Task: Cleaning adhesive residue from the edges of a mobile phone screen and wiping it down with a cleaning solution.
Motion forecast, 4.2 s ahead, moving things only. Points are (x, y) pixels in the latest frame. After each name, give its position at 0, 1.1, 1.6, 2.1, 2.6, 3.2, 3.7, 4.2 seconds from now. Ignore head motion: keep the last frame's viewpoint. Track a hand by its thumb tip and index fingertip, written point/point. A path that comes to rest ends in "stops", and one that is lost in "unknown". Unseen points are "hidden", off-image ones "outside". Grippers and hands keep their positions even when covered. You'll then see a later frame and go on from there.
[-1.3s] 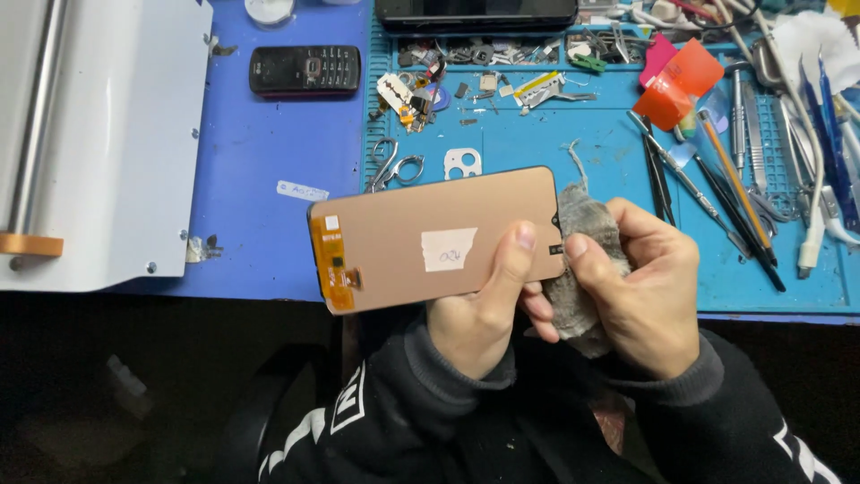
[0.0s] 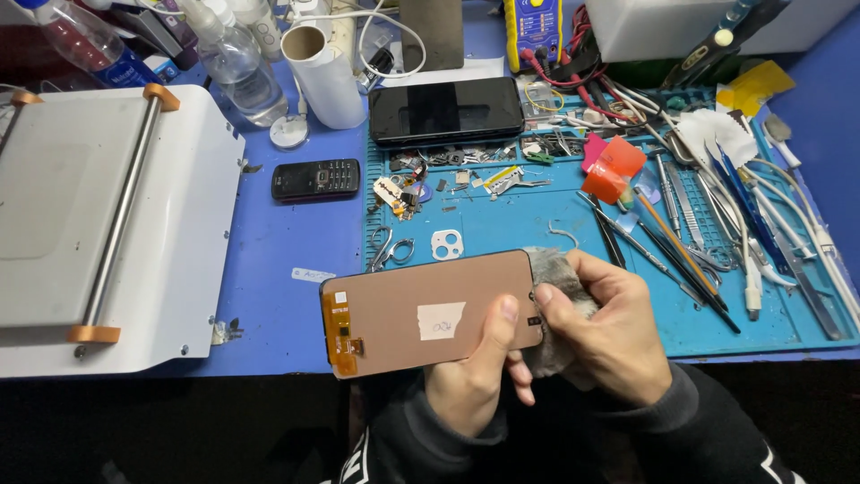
copper-backed phone screen: (430, 313) (442, 318) (437, 324) (433, 323) (423, 317) (419, 318) (423, 324) (406, 320)
gray cleaning cloth: (556, 304) (571, 300) (566, 295) (558, 302) (550, 314) (546, 312) (555, 322) (543, 367)
left hand: (512, 310)/(523, 318) (518, 317)/(530, 327) (516, 318)/(525, 324) (510, 312)/(523, 322) (505, 313)/(517, 324) (504, 314)/(517, 324) (499, 314)/(516, 332) (467, 301)/(486, 310)
right hand: (545, 293)/(539, 286) (556, 281)/(556, 280) (546, 290)/(543, 287) (541, 284)/(546, 291) (538, 291)/(541, 294) (535, 294)/(538, 294) (533, 304)/(538, 307) (545, 351)/(550, 348)

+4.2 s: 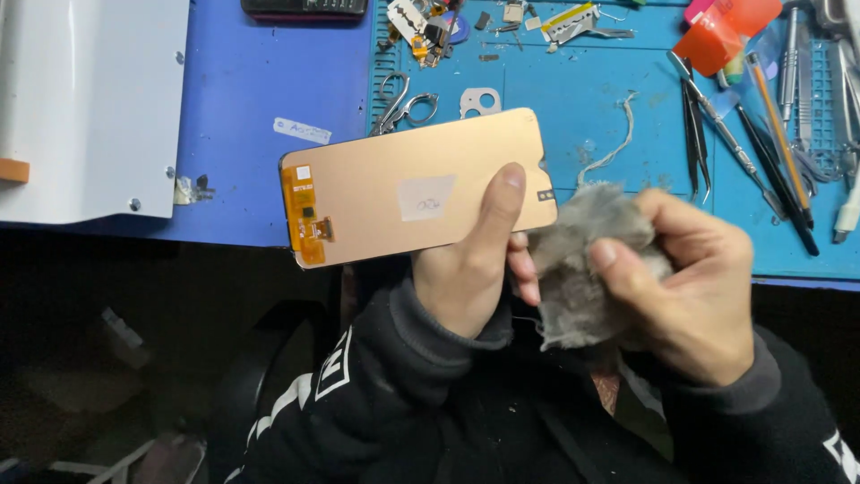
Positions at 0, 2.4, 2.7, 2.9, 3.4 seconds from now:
copper-backed phone screen: (418, 188) (446, 179) (440, 166) (429, 176) (416, 172)
gray cleaning cloth: (591, 266) outside hidden hidden hidden
silver metal scraper knife: (726, 132) (717, 141) (721, 186) (725, 223) (709, 238)
left hand: (511, 171)/(530, 185) (534, 167)/(566, 179) (524, 154)/(549, 146) (509, 156)/(527, 143) (503, 144)/(525, 140)
right hand: (600, 247)/(605, 243) (733, 150)/(752, 136) (738, 180)/(766, 166) (689, 206)/(706, 183) (690, 235)/(694, 223)

